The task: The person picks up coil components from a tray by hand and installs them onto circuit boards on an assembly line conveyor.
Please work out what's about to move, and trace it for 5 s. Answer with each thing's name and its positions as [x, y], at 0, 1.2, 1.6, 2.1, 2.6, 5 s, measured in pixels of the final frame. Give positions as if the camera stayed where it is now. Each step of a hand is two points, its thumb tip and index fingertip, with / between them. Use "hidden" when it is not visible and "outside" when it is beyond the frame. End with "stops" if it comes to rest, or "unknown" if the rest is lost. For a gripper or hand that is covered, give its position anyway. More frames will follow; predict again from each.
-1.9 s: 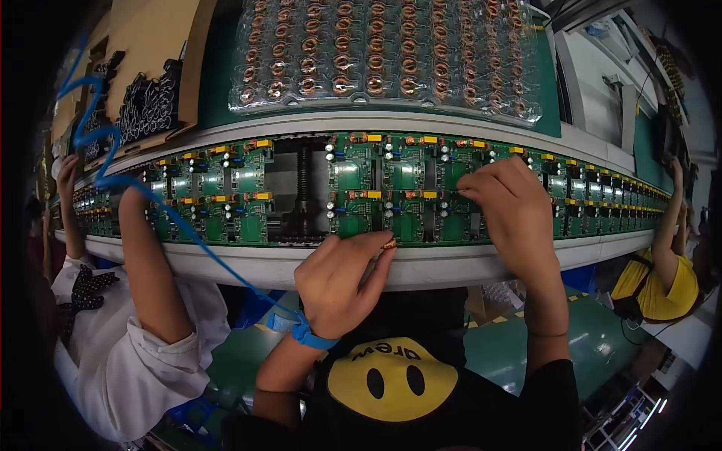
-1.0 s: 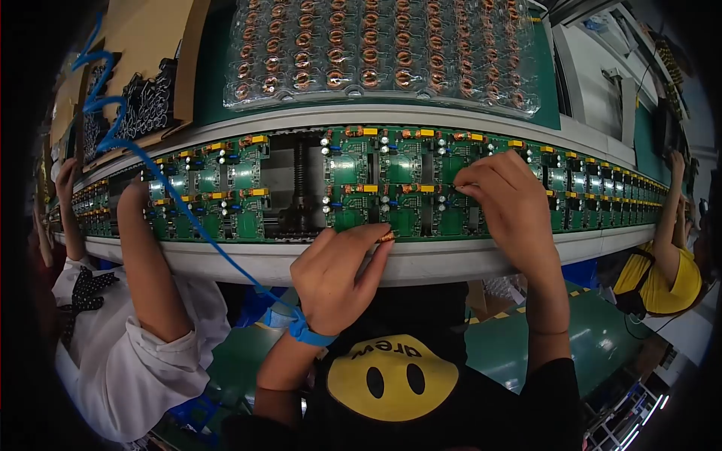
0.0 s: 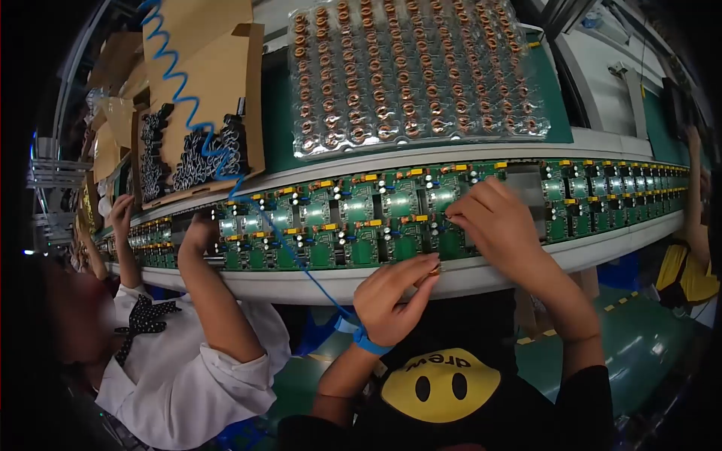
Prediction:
copper wire coil: [450, 218] [433, 218] stops
copper wire coil: [434, 269] [415, 261] [464, 172] [471, 167] [466, 166] hidden
copper wire coil: hidden hidden [510, 47] [551, 124] [559, 134] hidden
left hand: [433, 274]/[434, 261] [419, 269]/[418, 252] [463, 177]/[466, 165] [473, 167]/[480, 160] [473, 164]/[480, 157] [477, 169]/[485, 163]
right hand: [460, 219]/[456, 215] [506, 45]/[498, 34] [512, 51]/[519, 39] [550, 129]/[561, 126] [558, 141]/[573, 133] unknown

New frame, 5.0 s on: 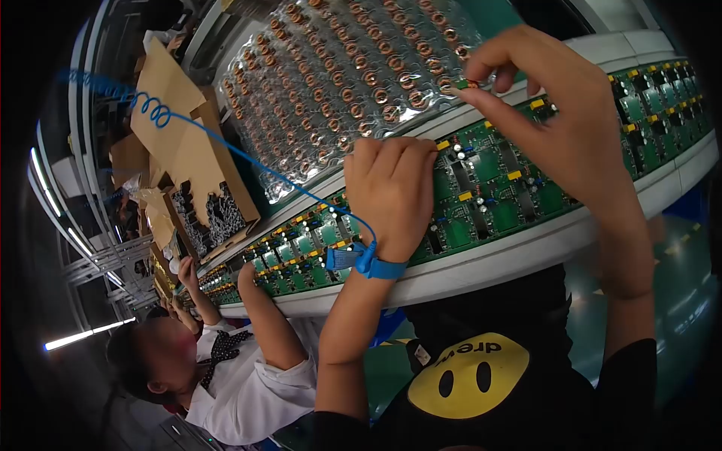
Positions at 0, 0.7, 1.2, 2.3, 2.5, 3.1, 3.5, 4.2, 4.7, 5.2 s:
copper wire coil: hidden [481, 58] [467, 198] [445, 197] [440, 200] [437, 203] [436, 204] [441, 202] [441, 203] hidden
left hand: [427, 154]/[430, 145] [262, 60]/[252, 57] [265, 62]/[256, 54] [391, 278]/[373, 276] [390, 277]/[373, 274] [393, 275]/[379, 269] [394, 276]/[381, 268] [398, 272]/[385, 267] [398, 271]/[387, 267] [379, 283]/[367, 277]

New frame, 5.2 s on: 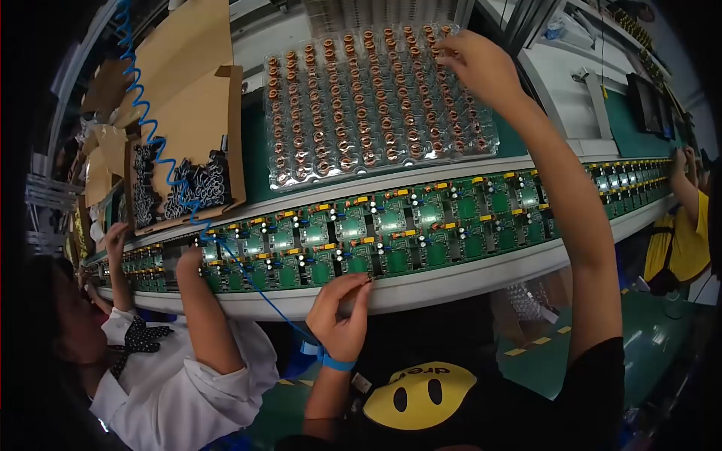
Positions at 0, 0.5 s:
copper wire coil: [370, 280] [363, 245]
left hand: [364, 286]/[357, 278] [356, 254]/[351, 241]
right hand: [443, 57]/[442, 45] [432, 58]/[427, 48]

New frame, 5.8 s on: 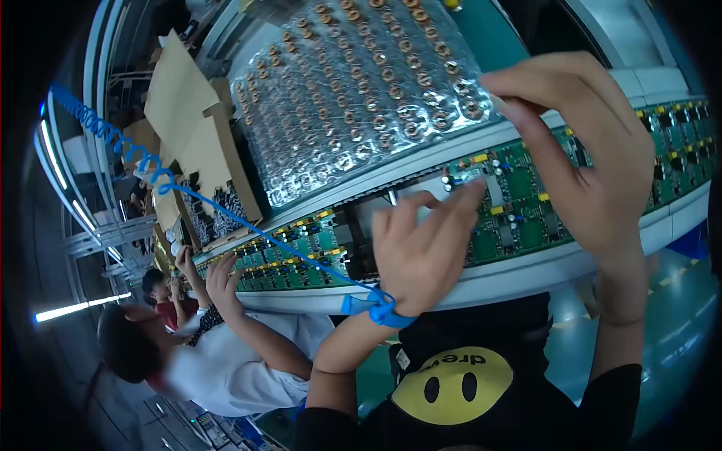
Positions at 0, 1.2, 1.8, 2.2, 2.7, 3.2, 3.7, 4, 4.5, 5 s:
copper wire coil: hidden [462, 105] [452, 198] [429, 236] [433, 240] [447, 215] stops
copper wire coil: hidden [287, 41] [375, 237] [413, 246] [415, 247] hidden hidden hidden hidden hidden
left hand: [458, 218]/[475, 181] [290, 44]/[279, 43] [367, 244]/[364, 229] [410, 253]/[403, 240] [412, 256]/[404, 244] [403, 282]/[391, 263] [402, 278]/[388, 261] [408, 281]/[399, 264] [414, 282]/[411, 266] [427, 289]/[427, 286]

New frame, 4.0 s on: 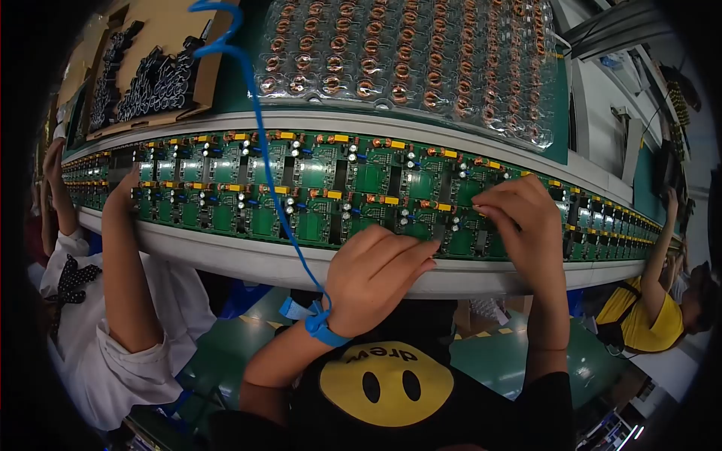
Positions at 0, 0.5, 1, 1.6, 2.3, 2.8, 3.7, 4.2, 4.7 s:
copper wire coil: [476, 206] [475, 207] [475, 207] [472, 208] [470, 209] [500, 215] hidden hidden hidden
copper wire coil: hidden hidden hidden hidden hidden hidden [571, 70] [585, 130] [590, 166]
left hand: [421, 263]/[432, 240] [420, 264]/[431, 246] [423, 274]/[430, 271] [424, 274]/[431, 269] [420, 276]/[431, 265] [455, 270]/[458, 267] [411, 260]/[428, 251] [479, 194]/[499, 175] [491, 187]/[502, 172]
right hand: [487, 209]/[481, 200] [489, 212]/[482, 201] [489, 212]/[481, 201] [488, 215]/[477, 201] [482, 216]/[476, 205] [513, 228]/[512, 211] [574, 79]/[573, 70] [584, 137]/[591, 131] [584, 171]/[601, 168]

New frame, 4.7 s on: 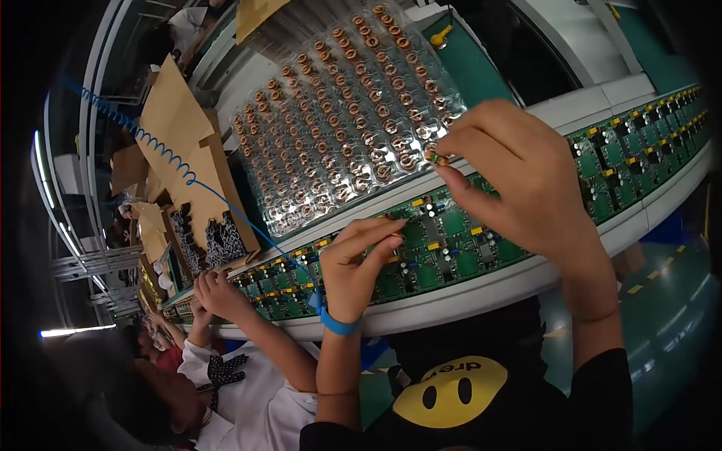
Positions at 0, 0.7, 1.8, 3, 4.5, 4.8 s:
copper wire coil: [402, 230] [408, 207] [413, 204] hidden hidden hidden
left hand: [394, 240]/[397, 220] [398, 213]/[403, 200] [403, 209]/[410, 199] [396, 215]/[410, 202] [392, 219]/[410, 201] [401, 219]/[407, 198]

